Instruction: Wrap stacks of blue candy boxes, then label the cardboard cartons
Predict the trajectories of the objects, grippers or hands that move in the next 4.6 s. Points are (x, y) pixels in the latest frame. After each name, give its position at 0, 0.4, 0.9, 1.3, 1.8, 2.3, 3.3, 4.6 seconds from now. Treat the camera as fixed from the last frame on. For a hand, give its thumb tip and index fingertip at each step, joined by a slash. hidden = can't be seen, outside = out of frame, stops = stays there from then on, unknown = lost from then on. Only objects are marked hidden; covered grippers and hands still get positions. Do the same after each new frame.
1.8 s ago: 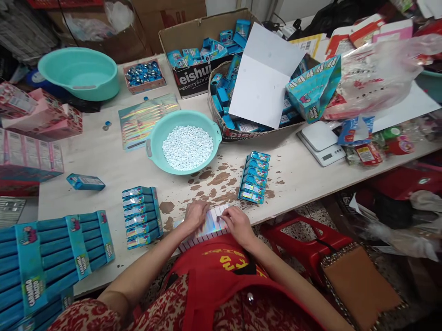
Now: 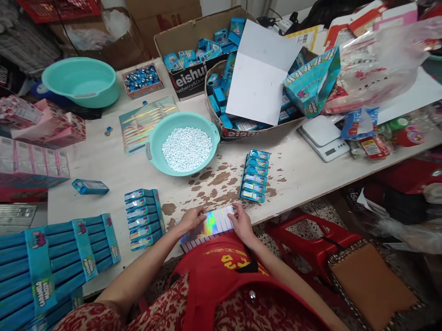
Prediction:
holographic sticker sheet: (209, 226) (204, 233) (203, 230) (213, 226) (213, 226) (213, 226) (201, 232) (202, 232)
holographic sticker strip: hidden hidden hidden (238, 196) (254, 165) (254, 171) stops
left hand: (205, 216)/(206, 217) (204, 214)/(203, 219) (202, 210)/(203, 212) (234, 197)/(232, 203) (247, 165)/(248, 165) (251, 179)/(246, 171) (200, 216)/(199, 220) (199, 216)/(198, 221)
right hand: (230, 212)/(230, 203) (210, 219)/(204, 213) (216, 216)/(215, 220) (244, 193)/(245, 195) (259, 167)/(262, 167) (261, 167)/(265, 167) (212, 214)/(208, 208) (207, 219)/(201, 218)

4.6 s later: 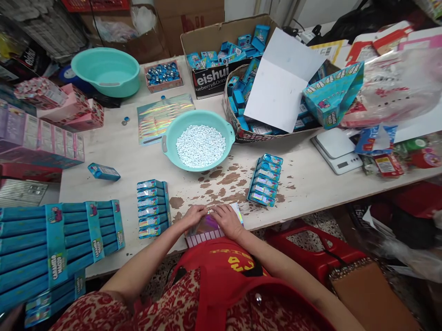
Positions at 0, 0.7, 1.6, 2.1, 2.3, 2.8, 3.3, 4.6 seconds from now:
holographic sticker strip: hidden (250, 189) (264, 165) (269, 167) (269, 167) (269, 167) (269, 167) hidden
left hand: (206, 212)/(204, 217) (249, 191)/(246, 194) (261, 162)/(258, 159) (210, 192)/(207, 198) (203, 212)/(200, 216) (203, 220)/(203, 218) (202, 213)/(200, 218) (238, 191)/(234, 195)
right hand: (214, 216)/(209, 214) (254, 187)/(253, 189) (272, 164)/(280, 163) (243, 190)/(239, 188) (220, 211)/(222, 202) (217, 215)/(218, 215) (208, 215)/(204, 210) (245, 188)/(246, 191)

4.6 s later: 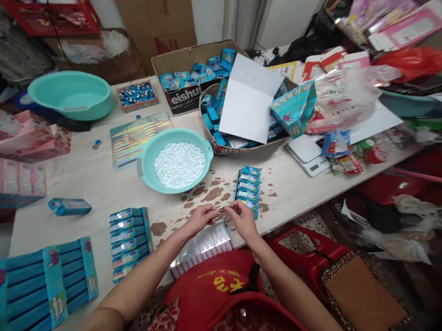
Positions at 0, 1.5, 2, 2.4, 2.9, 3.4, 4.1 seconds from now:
tray of blue candy boxes: (248, 191) hidden (161, 229) (89, 263) (20, 287) stops

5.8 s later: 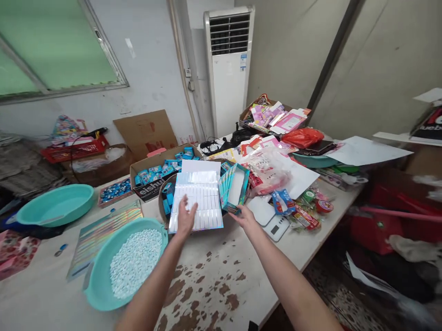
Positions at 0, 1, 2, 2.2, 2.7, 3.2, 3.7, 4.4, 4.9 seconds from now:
empty teal display box: (234, 188) hidden hidden hidden hidden hidden hidden hidden (141, 217)
translucent plastic bag with red print: (267, 173) (267, 173) (267, 173) (267, 173) (267, 173) (271, 164) (268, 166) (255, 156) (249, 254)
right hand: (237, 206)/(238, 202) (218, 303)/(236, 267) (237, 292)/(232, 269) (290, 226)/(285, 226) (286, 164)/(286, 164) (289, 155)/(287, 156) (277, 150)/(276, 147) (330, 100)/(314, 106) (313, 211)/(306, 217)

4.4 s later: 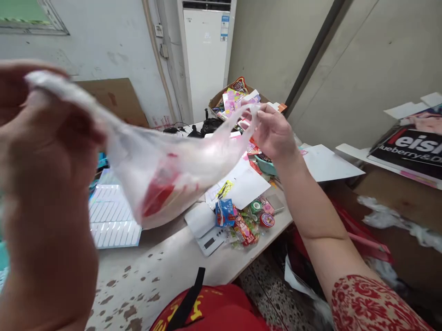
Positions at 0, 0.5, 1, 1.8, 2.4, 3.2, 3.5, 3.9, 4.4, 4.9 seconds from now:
translucent plastic bag with red print: (169, 170) (115, 311) (134, 318) (133, 325) (119, 330) (132, 323) (121, 330) (128, 324) (114, 313) (119, 324)
right hand: (264, 106)/(248, 111) (178, 281)/(179, 278) outside outside/(178, 288) outside/(168, 299) outside outside outside outside/(178, 323) outside

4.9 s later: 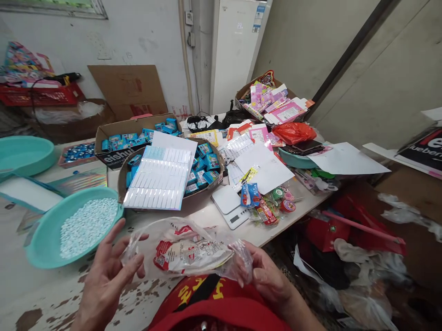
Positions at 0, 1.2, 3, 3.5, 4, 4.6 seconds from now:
translucent plastic bag with red print: (190, 251) outside hidden hidden hidden hidden

